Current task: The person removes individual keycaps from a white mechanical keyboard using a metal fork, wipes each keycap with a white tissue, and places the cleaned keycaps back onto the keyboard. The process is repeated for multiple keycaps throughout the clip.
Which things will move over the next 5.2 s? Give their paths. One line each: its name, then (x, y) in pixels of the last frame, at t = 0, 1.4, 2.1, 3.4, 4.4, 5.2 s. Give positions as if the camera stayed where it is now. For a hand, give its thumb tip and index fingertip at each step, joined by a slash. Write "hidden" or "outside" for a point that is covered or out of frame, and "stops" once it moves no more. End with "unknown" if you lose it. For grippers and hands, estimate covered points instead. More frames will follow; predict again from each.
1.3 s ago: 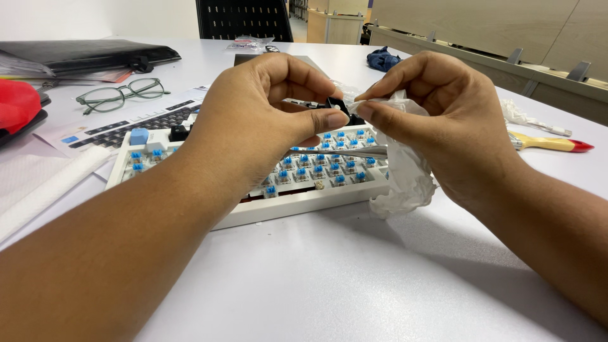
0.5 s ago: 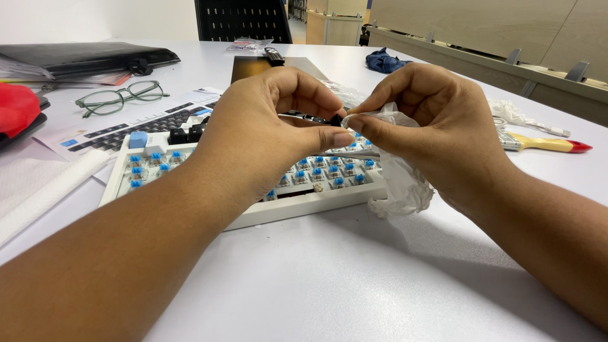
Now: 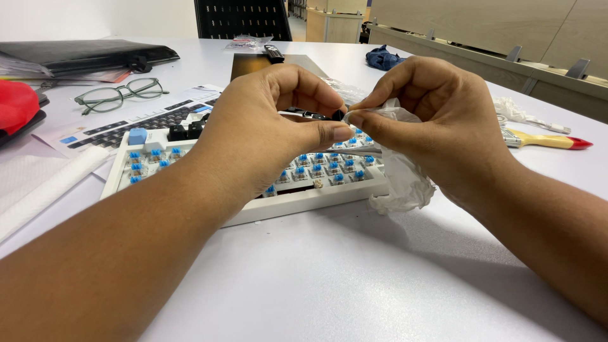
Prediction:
black keycap: (338, 115) (349, 125) (340, 115) (333, 118) (336, 116) (338, 120)
left hand: (347, 134)/(334, 107) (344, 115)/(349, 121) (342, 118)/(339, 109) (342, 140)/(340, 108) (344, 135)/(335, 112) (347, 139)/(336, 117)
right hand: (361, 122)/(371, 106) (364, 121)/(373, 110) (358, 133)/(367, 121) (358, 126)/(366, 117) (364, 128)/(375, 118) (363, 130)/(371, 120)

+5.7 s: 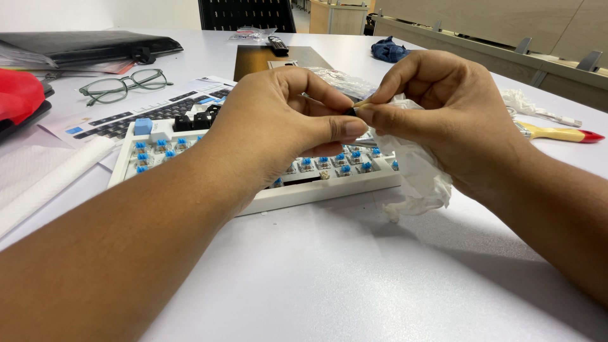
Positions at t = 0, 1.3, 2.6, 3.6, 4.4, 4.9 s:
white mechanical keyboard: (306, 166) (306, 166) (306, 166) (306, 166) (319, 166) (351, 166)
metal fork: (351, 143) (351, 143) (351, 143) (364, 101) stops
crumpled white tissue: (416, 169) (403, 175) (350, 117) (375, 110) stops
left hand: (360, 126)/(343, 114) (349, 126)/(337, 132) (282, 149)/(281, 140) (146, 86)/(129, 95) (174, 125)/(172, 126) (236, 137)/(200, 123)
right hand: (372, 114)/(379, 105) (361, 127)/(363, 118) (360, 138)/(358, 105) (406, 62)/(377, 88) (407, 60)/(381, 84) (411, 54)/(399, 70)

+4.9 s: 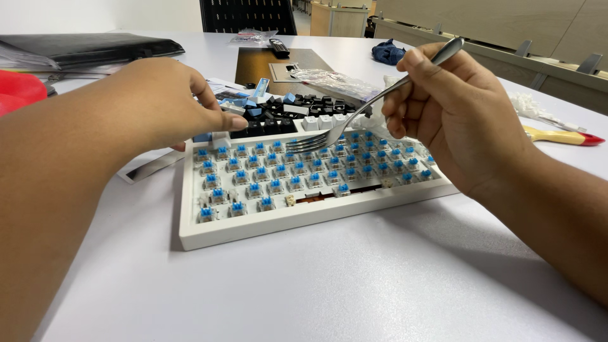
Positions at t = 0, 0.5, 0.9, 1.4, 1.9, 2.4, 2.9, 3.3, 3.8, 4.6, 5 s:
white mechanical keyboard: (356, 165) (378, 171) (391, 176) stops
metal fork: (372, 101) (370, 108) (381, 118) (339, 143) (326, 166) (322, 177) stops
crumpled white tissue: (378, 112) (378, 112) (378, 112) (378, 112) (378, 112) (378, 112) (412, 90) (386, 106) (386, 125) (386, 137) (387, 133)
white keycap: (220, 138) hidden hidden hidden hidden hidden (305, 101) (351, 98) (358, 111) (346, 106) (359, 99)
left hand: (242, 136)/(207, 122) (254, 174)/(233, 143) (261, 161)/(236, 133) (292, 133)/(258, 106) (295, 138)/(262, 117) (297, 137)/(264, 113) (315, 127)/(293, 94) (361, 107)/(350, 98) (356, 107)/(348, 114) (342, 99)/(335, 97) (355, 107)/(346, 100)
right hand: (418, 52)/(406, 69) (394, 76)/(399, 86) (419, 45)/(411, 77) (372, 133)/(368, 108) (368, 163)/(378, 141) (397, 113)/(400, 86) (400, 111)/(413, 85) (373, 135)/(378, 109) (372, 128)/(369, 101) (378, 122)/(377, 105) (378, 127)/(376, 109)

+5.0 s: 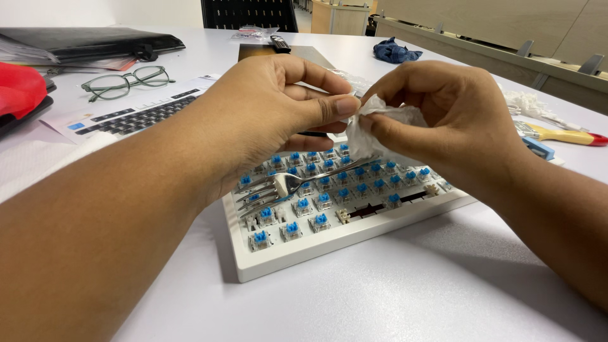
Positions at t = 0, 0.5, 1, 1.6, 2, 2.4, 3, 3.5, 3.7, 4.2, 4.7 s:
crumpled white tissue: (382, 131) (385, 126) (383, 133) (376, 140) (377, 145) (379, 152) (391, 114) (384, 95) (379, 82) (324, 106) (324, 106)
white keycap: (354, 100) hidden hidden (346, 114) (353, 108) (344, 113) (244, 106) (229, 118) (239, 132) hidden hidden
left hand: (350, 107)/(342, 100) (349, 108)/(344, 115) (367, 115)/(352, 111) (349, 97)/(337, 107) (358, 130)/(349, 102) (339, 133)/(341, 102) (239, 117)/(253, 101) (229, 134)/(231, 117) (238, 135)/(234, 122) (259, 160)/(241, 142) (243, 157)/(232, 145)
right hand: (373, 128)/(371, 109) (375, 113)/(377, 97) (372, 116)/(382, 99) (370, 122)/(359, 112) (368, 123)/(381, 100) (361, 129)/(367, 116) (395, 85)/(378, 67) (389, 97)/(391, 66) (393, 87)/(387, 64) (351, 190)/(343, 168) (347, 177)/(341, 163)

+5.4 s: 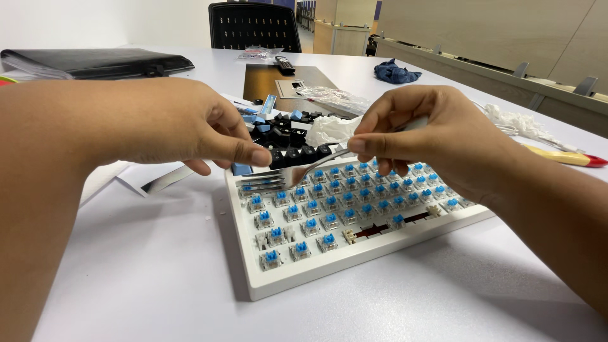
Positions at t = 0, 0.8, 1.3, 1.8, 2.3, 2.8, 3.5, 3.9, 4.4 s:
metal fork: (331, 157) (335, 97) (304, 90) (316, 100) (310, 89) (256, 81) (267, 90) (209, 85) (248, 77)
left hand: (267, 169)/(234, 162) (241, 177)/(239, 159) (241, 178)/(241, 159) (241, 181)/(242, 162) (237, 183)/(231, 167) (234, 182)/(232, 167) (231, 178)/(233, 163) (225, 174)/(231, 162) (233, 182)/(232, 167)
right hand: (356, 145)/(363, 146) (358, 50)/(348, 65) (304, 69)/(300, 88) (317, 82)/(309, 102) (305, 79)/(299, 97) (239, 67)/(244, 89) (259, 71)/(265, 101) (207, 105)/(213, 115) (241, 85)/(245, 110)

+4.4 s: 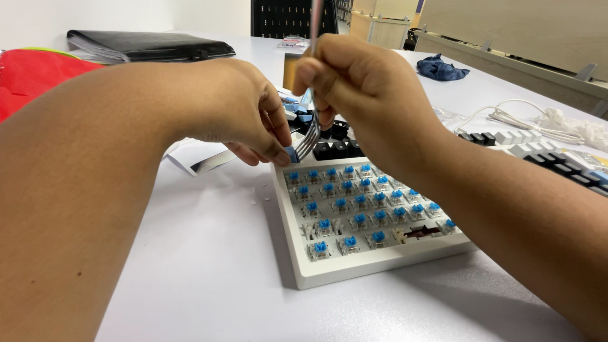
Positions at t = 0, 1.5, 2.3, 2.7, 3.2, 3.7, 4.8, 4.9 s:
metal fork: (313, 62) (362, 94) (408, 43) (368, 80) (373, 71) (348, 80) (374, 76) (371, 76)
left hand: (283, 166)/(281, 152) (282, 167)/(279, 151) (268, 162)/(269, 149) (278, 162)/(276, 150) (285, 167)/(276, 153) (288, 167)/(278, 153) (295, 163)/(279, 152) (296, 169)/(283, 153)
right hand: (303, 70)/(303, 95) (370, 49)/(345, 60) (421, 20)/(415, 37) (371, 47)/(357, 78) (389, 46)/(359, 76) (349, 58)/(333, 90) (385, 35)/(355, 80) (367, 53)/(330, 66)

